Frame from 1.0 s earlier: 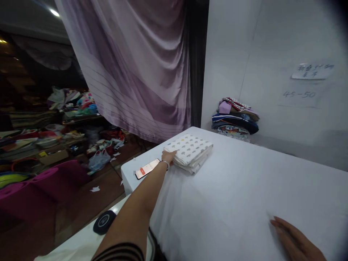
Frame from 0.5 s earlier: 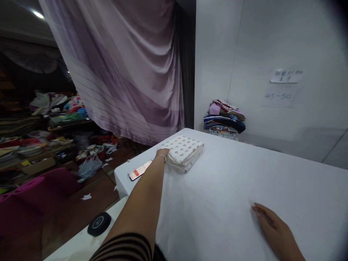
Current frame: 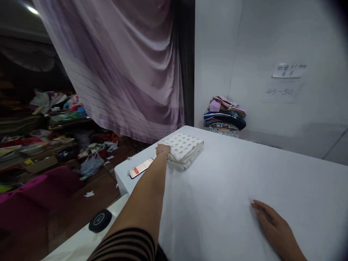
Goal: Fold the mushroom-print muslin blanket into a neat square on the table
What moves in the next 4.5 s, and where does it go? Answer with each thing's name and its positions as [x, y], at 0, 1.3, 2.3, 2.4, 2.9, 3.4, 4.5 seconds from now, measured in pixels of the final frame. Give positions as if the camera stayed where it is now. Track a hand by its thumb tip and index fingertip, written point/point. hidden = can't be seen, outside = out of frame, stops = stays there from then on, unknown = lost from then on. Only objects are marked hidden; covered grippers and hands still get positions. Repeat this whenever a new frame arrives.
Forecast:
mushroom-print muslin blanket: [182, 146] [190, 141] [275, 237] [277, 240] [276, 234] [299, 234] [289, 227]
left hand: [170, 146]/[165, 145] [182, 139]/[181, 137] outside outside/[262, 242] [227, 202]/[223, 202] [262, 175]/[260, 175] [225, 136]/[222, 141]
right hand: [257, 212]/[253, 204] [257, 210]/[252, 203] outside outside outside unknown

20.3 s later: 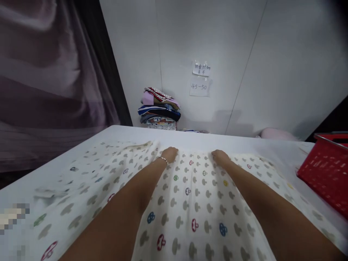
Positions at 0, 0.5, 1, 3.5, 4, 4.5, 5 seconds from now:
mushroom-print muslin blanket: [188, 199] [187, 197] [187, 193] [198, 245] [182, 229] [184, 227] [184, 236]
left hand: [176, 154]/[178, 154] [175, 148]/[178, 146] [178, 150]/[179, 147] [204, 205]/[205, 190] [303, 249]/[300, 246] [298, 255]/outside outside
right hand: [215, 157]/[213, 155] [216, 152]/[214, 151] [216, 153]/[213, 152] [325, 225]/[323, 219] [331, 249]/[320, 240] outside outside/[311, 251]

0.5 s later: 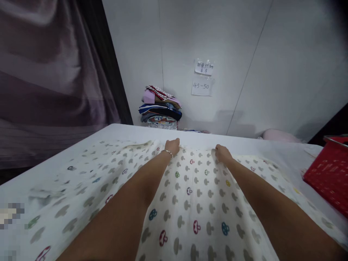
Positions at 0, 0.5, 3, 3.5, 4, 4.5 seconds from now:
mushroom-print muslin blanket: [188, 199] [188, 195] [202, 255] [184, 237] [185, 234] [185, 243]
left hand: [177, 148]/[179, 146] [179, 150]/[180, 147] [208, 210]/[208, 194] outside/[312, 258] outside outside
right hand: [218, 153]/[216, 152] [218, 154]/[215, 153] [341, 237]/[339, 230] outside/[335, 253] outside outside

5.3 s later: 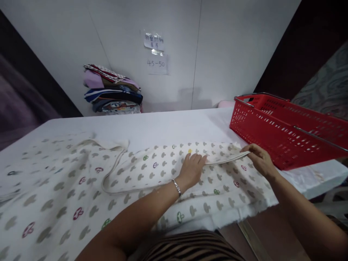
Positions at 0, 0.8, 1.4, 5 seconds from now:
mushroom-print muslin blanket: [144, 185] [151, 190] [151, 192] [156, 153]
left hand: [198, 169]/[207, 158] [153, 175]/[158, 167] [159, 173]/[161, 169] [87, 193]/[94, 191]
right hand: [246, 153]/[244, 152] [242, 139]/[238, 136] [241, 138]/[237, 136] [240, 156]/[237, 156]

